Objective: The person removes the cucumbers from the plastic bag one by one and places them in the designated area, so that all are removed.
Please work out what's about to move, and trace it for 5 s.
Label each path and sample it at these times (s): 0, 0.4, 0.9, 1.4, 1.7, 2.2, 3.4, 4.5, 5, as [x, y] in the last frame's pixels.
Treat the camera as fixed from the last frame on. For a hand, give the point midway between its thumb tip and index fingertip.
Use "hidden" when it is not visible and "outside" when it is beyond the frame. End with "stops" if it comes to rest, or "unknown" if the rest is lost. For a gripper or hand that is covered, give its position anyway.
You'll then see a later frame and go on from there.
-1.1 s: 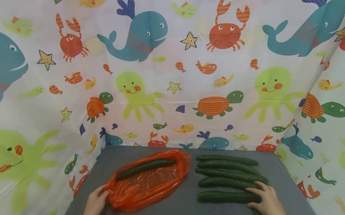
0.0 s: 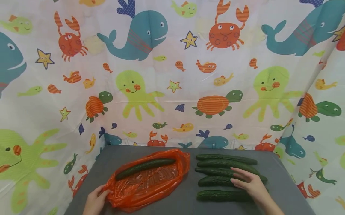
dark green cucumber: [145, 165] [145, 165] [145, 165] [145, 165] [145, 165] [145, 165] [145, 167] [145, 176] [145, 175]
right hand: [232, 171] [220, 168] [203, 167] [189, 163] [178, 161] [163, 160] [156, 166] [158, 171] [158, 170]

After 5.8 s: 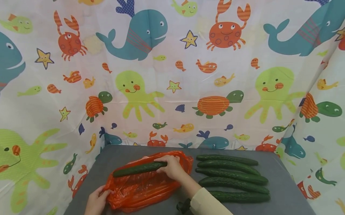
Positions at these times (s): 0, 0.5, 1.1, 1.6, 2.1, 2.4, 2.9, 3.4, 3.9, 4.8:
dark green cucumber: [144, 168] [146, 168] [148, 166] [159, 166] [174, 176] [185, 179] [206, 191] [222, 201] [231, 207] [230, 200]
right hand: [157, 164] [161, 164] [164, 161] [175, 163] [188, 173] [199, 177] [219, 189] [237, 199] [248, 204] [243, 201]

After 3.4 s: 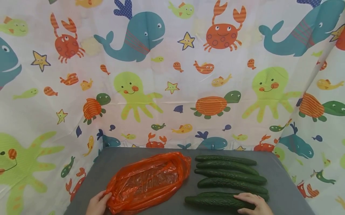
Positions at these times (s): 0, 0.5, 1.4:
dark green cucumber: [221, 202] [230, 207] [228, 200]
right hand: [236, 200] [247, 205] [242, 201]

